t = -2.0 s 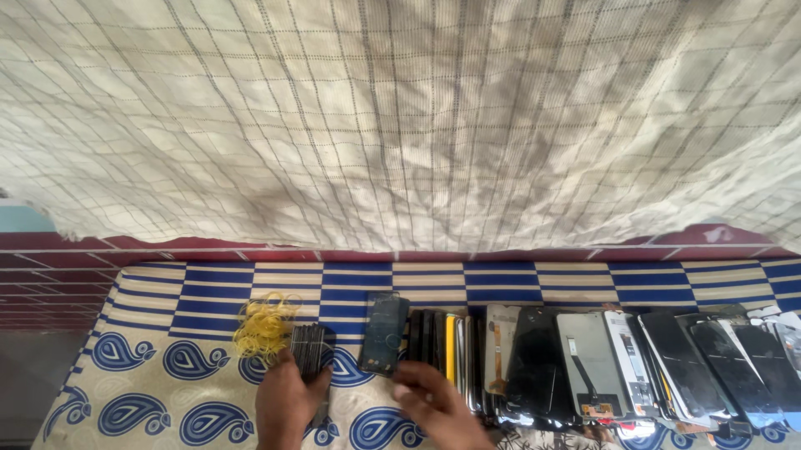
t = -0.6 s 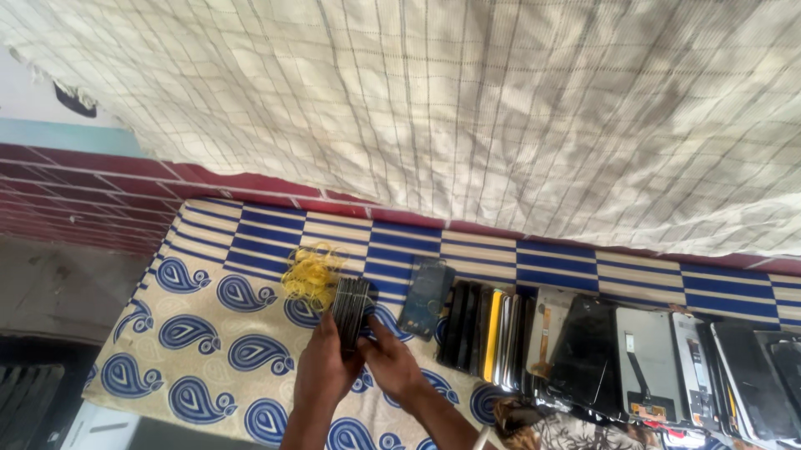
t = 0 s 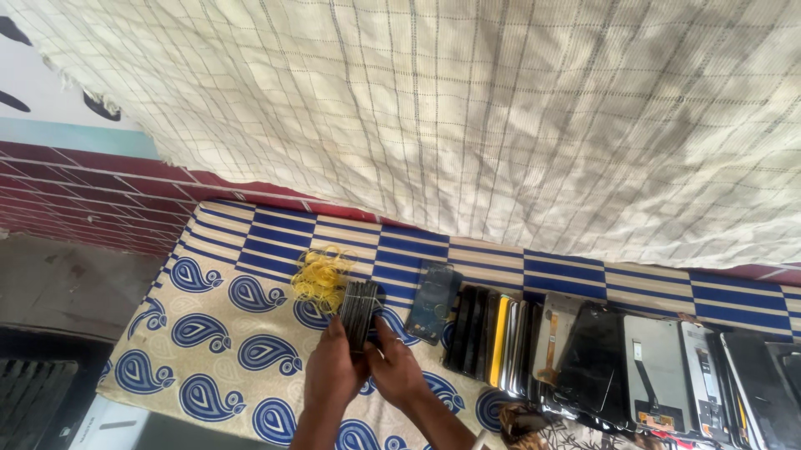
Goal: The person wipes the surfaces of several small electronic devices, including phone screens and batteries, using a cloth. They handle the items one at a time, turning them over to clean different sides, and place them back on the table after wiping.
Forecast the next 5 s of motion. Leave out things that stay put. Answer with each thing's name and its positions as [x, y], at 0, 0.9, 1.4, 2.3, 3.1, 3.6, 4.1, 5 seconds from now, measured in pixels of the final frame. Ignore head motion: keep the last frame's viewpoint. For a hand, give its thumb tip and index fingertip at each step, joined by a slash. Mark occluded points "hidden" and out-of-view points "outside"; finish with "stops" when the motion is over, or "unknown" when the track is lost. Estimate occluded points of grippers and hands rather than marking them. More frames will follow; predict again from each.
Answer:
rubber-banded bundle of phone screens: [358, 314] [359, 322] [360, 333] stops
white and brown wiping cloth: [551, 432] [551, 432] [551, 432] [577, 433] [684, 359] [750, 359] [709, 364] [674, 392]
black phone screen with grey back: [592, 359] [592, 359] [592, 359] [592, 359] [592, 359] [592, 359] [602, 346] [614, 348]
left hand: [366, 349]/[333, 315] [377, 375]/[354, 307] [410, 367]/[408, 318] [544, 420]/[544, 411] [670, 387]/[661, 337] [605, 395]/[553, 346] [606, 365]/[597, 346] [598, 346]/[631, 349]
right hand: [370, 343]/[381, 315] [378, 356]/[392, 314] [423, 363]/[432, 324] [582, 445]/[598, 417] [669, 373]/[661, 326] [749, 373]/[742, 327] [706, 384]/[708, 327] [648, 421]/[663, 371]

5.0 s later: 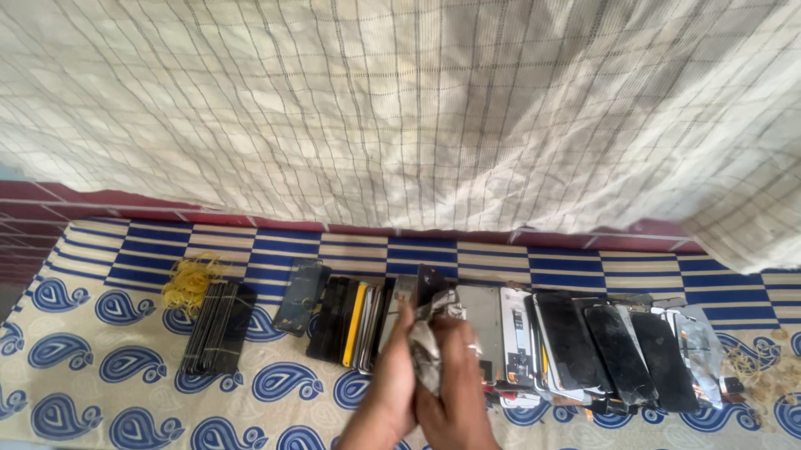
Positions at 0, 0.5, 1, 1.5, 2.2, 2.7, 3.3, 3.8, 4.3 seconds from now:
white and brown wiping cloth: [433, 337] [444, 328] [440, 319] [412, 318] [371, 312] [339, 334] [370, 310] [387, 303] [416, 324]
black phone screen with grey back: [432, 312] [432, 311] [426, 328] [403, 317] [376, 329] [349, 335] [357, 359] [345, 358] [267, 354]
left hand: [405, 310]/[449, 311] [412, 312]/[451, 305] [406, 319]/[445, 310] [385, 312]/[430, 314] [362, 311]/[393, 311] [332, 319]/[376, 329] [350, 324]/[381, 330] [349, 344]/[377, 322] [301, 361]/[274, 319]
right hand: [435, 368]/[439, 322] [443, 348]/[448, 310] [442, 349]/[447, 310] [419, 349]/[423, 306] [378, 346]/[379, 303] [349, 353]/[358, 317] [376, 322]/[383, 308] [401, 319]/[404, 315] [430, 331]/[429, 327]

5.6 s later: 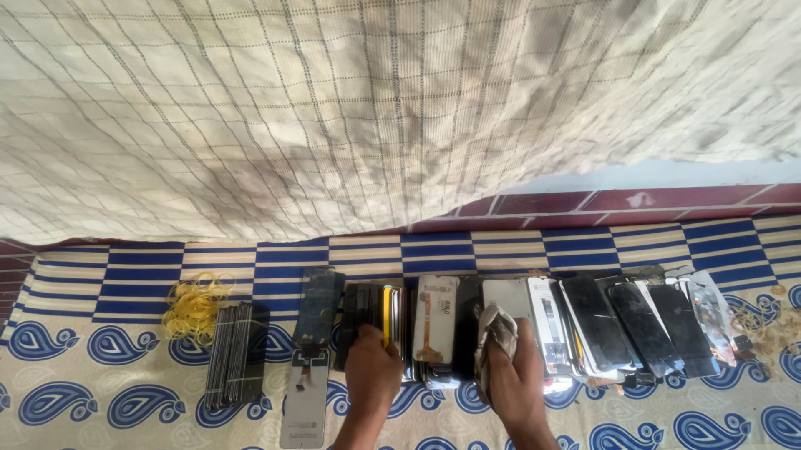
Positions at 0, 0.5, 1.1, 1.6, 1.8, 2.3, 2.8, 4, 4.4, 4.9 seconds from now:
white and brown wiping cloth: [494, 337] [487, 337] [477, 348] [472, 364] [495, 346] [526, 333] [434, 364] [469, 349] [430, 338] [425, 354]
pink-backed phone screen: hidden hidden [394, 321] [407, 327] [402, 328] [413, 339] [435, 323] [394, 338] [427, 338] [430, 331]
yellow-backed phone screen: [387, 315] [356, 316] [428, 325] [444, 335] [474, 327] [495, 320] stops
left hand: [388, 344]/[386, 344] [342, 327]/[343, 328] [410, 343]/[406, 341] [420, 346]/[414, 344] [402, 338]/[399, 346] [407, 346]/[413, 322] [404, 326]/[444, 332] [386, 317]/[403, 305] [406, 327]/[439, 326] [400, 329]/[440, 332]
right hand: [497, 337]/[491, 333] [490, 337]/[486, 338] [476, 338]/[470, 341] [468, 356]/[459, 350] [489, 344]/[487, 335] [520, 349]/[548, 337] [434, 377]/[430, 334] [469, 354]/[466, 324] [433, 357]/[431, 320] [432, 385]/[428, 336]

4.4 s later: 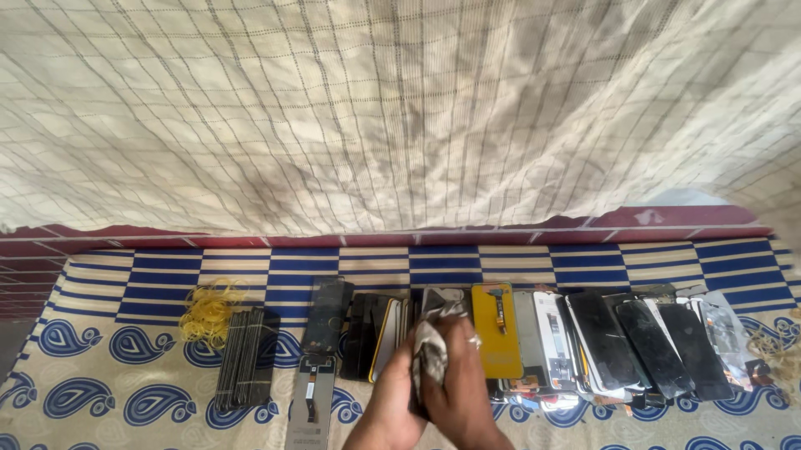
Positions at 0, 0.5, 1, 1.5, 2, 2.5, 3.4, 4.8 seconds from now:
white and brown wiping cloth: [434, 344] [429, 359] [484, 329] [495, 326] [514, 325] [553, 337] [535, 360] [510, 336]
pink-backed phone screen: [432, 344] [435, 337] [415, 362] [318, 389] [320, 387] [313, 396] stops
yellow-backed phone screen: [497, 330] [497, 330] [497, 330] [497, 330] [497, 330] [497, 330] [515, 336] [476, 347]
green-backed phone screen: hidden hidden hidden hidden hidden hidden [470, 333] [402, 354]
left hand: [411, 332]/[444, 332] [406, 334]/[445, 338] [433, 391]/[403, 333] [336, 400]/[296, 378] [344, 393]/[302, 365] [468, 347]/[452, 330] [481, 338]/[480, 336] [399, 349]/[397, 333]
right hand: [437, 363]/[436, 326] [435, 390]/[433, 341] [489, 332]/[490, 321] [495, 331]/[490, 323] [514, 332]/[508, 321] [558, 335]/[560, 320] [538, 349]/[527, 339] [509, 343]/[512, 332]

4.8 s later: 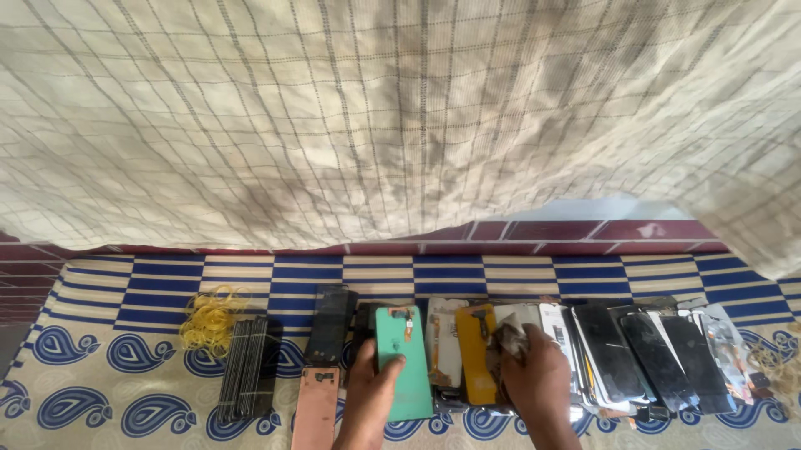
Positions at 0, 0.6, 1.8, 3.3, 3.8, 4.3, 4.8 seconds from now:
white and brown wiping cloth: [509, 344] [477, 350] [448, 411] [456, 329] [467, 309] [438, 356] [458, 325]
yellow-backed phone screen: [479, 354] hidden [466, 343] stops
green-backed phone screen: [403, 361] [422, 354] [412, 330] [441, 365] [450, 376] [429, 349] [452, 366]
left hand: [400, 356]/[398, 341] [388, 325]/[433, 322] [384, 308]/[422, 299] [409, 321]/[441, 296] [426, 328]/[446, 311] [402, 308]/[449, 307] [430, 312]/[439, 288]
right hand: [509, 351]/[511, 340] [483, 363]/[477, 322] [453, 417]/[434, 370] [459, 362]/[462, 306] [474, 324]/[475, 289] [453, 396]/[442, 332] [468, 344]/[466, 293]

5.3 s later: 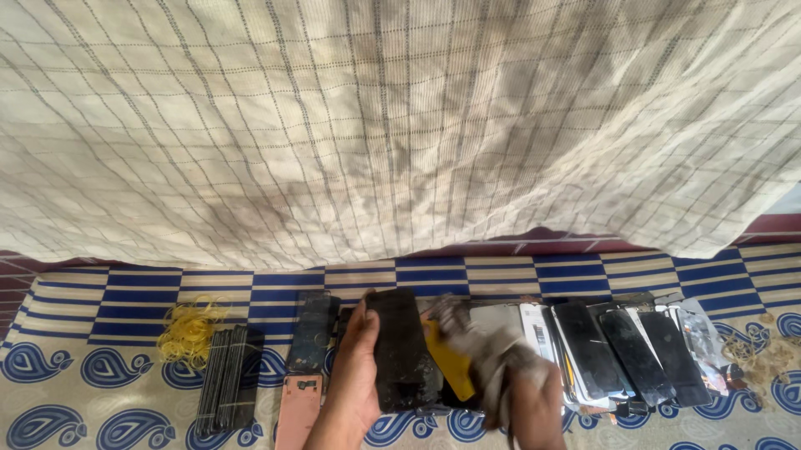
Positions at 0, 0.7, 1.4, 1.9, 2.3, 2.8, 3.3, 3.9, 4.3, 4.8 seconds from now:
white and brown wiping cloth: [488, 350] [493, 349] [403, 373] [416, 371] [421, 372] [427, 373] [520, 374] [526, 363] [560, 358] [534, 350]
green-backed phone screen: [402, 350] [299, 404] [302, 419] [304, 418] [303, 406] [299, 402] [300, 416] stops
left hand: [375, 311]/[382, 294] [306, 388]/[312, 390] [306, 407]/[300, 387] [298, 410]/[291, 402] [335, 420]/[283, 401] [324, 417]/[283, 394] [406, 340]/[391, 318] [504, 370]/[515, 358] [449, 347]/[396, 312] [432, 335]/[415, 311]
right hand: [514, 371]/[508, 358] [517, 340]/[498, 334] [419, 355]/[408, 356] [435, 356]/[427, 359] [442, 357]/[432, 363] [454, 355]/[442, 363] [488, 387]/[524, 351] [543, 357]/[533, 359] [574, 350]/[562, 338] [524, 365]/[531, 328]

